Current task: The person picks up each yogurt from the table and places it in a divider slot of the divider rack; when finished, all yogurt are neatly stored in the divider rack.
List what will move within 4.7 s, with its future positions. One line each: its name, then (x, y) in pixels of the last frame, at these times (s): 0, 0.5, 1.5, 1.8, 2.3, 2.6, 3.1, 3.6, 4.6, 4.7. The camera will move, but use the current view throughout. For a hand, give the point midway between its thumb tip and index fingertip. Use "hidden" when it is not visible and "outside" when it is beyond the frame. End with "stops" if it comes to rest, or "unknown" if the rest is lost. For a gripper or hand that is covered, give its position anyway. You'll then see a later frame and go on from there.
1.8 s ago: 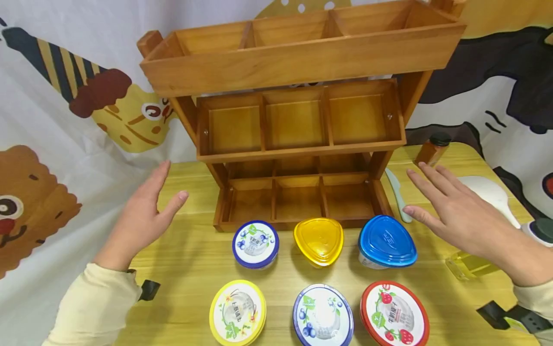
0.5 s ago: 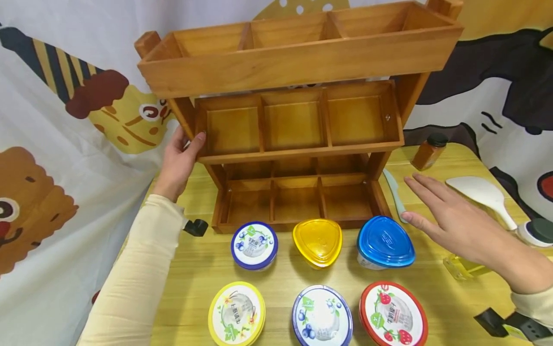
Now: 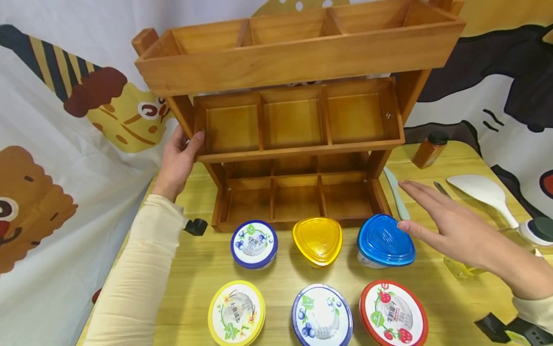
yogurt cup with blue triangular lid: (385, 242) (385, 242) (384, 242) (387, 236) (391, 201) (377, 191) (357, 186) (350, 190) (344, 191) (344, 191)
right hand: (403, 204) (390, 226) (381, 238) (387, 230) (397, 194) (383, 184) (365, 176) (356, 180) (374, 174) (376, 174)

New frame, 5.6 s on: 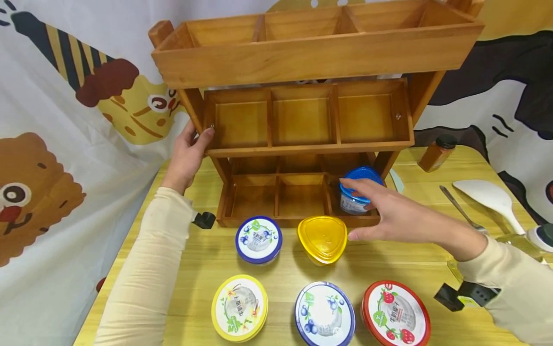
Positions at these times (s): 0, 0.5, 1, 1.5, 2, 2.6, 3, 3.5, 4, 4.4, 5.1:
yogurt cup with yellow triangular lid: (322, 239) (322, 239) (322, 239) (321, 240) (321, 237) (319, 214) (313, 198) (304, 187) (300, 185) stops
right hand: (345, 206) (328, 222) (318, 235) (315, 239) (316, 235) (315, 212) (311, 193) (303, 179) (299, 177) stops

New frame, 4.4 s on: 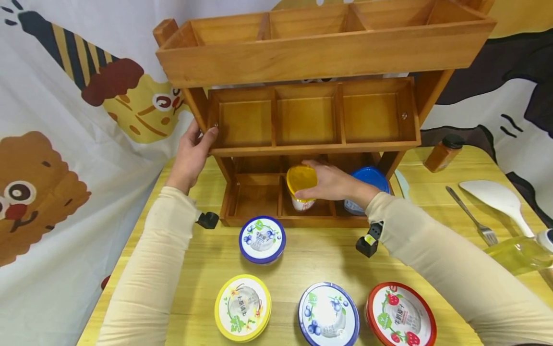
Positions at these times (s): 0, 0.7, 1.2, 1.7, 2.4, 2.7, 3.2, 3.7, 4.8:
strawberry yogurt cup with red-rimmed lid: (401, 316) (401, 316) (401, 316) (401, 316) (401, 316) (401, 316) (401, 316) (399, 316) (397, 250)
right hand: (301, 178) (303, 176) (323, 178) (352, 206) (396, 262) (386, 289) (385, 312) (382, 316) (382, 252)

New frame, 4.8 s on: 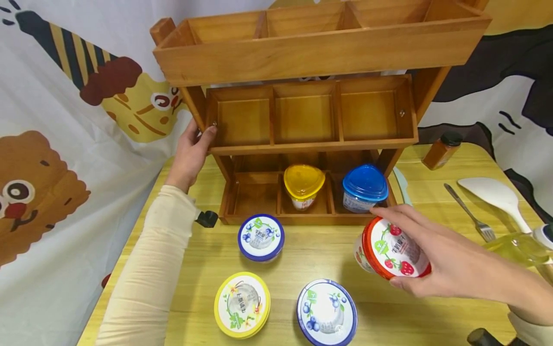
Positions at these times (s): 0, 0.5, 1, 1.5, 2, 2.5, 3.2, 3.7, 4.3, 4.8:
strawberry yogurt cup with red-rimmed lid: (394, 247) (334, 208) (282, 184) (258, 183) (246, 185) (244, 186) (245, 189) (247, 190) stops
right hand: (379, 249) (325, 206) (273, 181) (250, 180) (239, 181) (236, 180) (235, 182) (239, 184) (240, 174) (252, 184)

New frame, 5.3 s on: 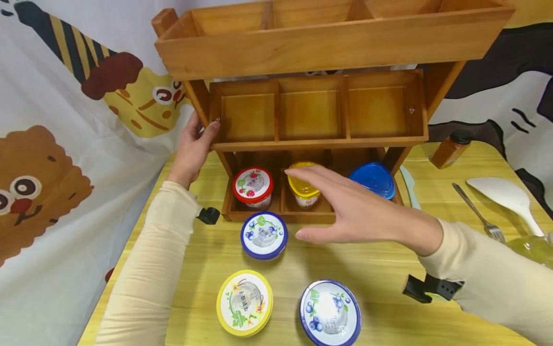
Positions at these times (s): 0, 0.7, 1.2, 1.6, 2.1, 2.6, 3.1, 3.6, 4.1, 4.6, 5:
blueberry yogurt cup with round blue-rimmed lid: (330, 313) (330, 313) (330, 313) (330, 313) (330, 313) (330, 313) (327, 314) (329, 309) (363, 258) (405, 209) (417, 157)
right hand: (291, 203) (358, 228) (358, 261) (354, 284) (346, 297) (333, 301) (329, 307) (330, 300) (368, 258) (417, 212) (427, 159)

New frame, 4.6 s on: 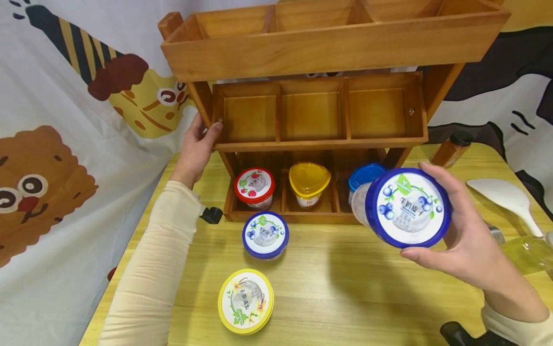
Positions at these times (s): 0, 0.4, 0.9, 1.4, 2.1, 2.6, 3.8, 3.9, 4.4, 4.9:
blueberry yogurt cup with round blue-rimmed lid: (404, 208) (416, 156) (407, 112) (401, 103) (389, 109) stops
right hand: (416, 211) (426, 158) (417, 113) (410, 99) (396, 105) (397, 106) (406, 131) (400, 140) (365, 182) (340, 216)

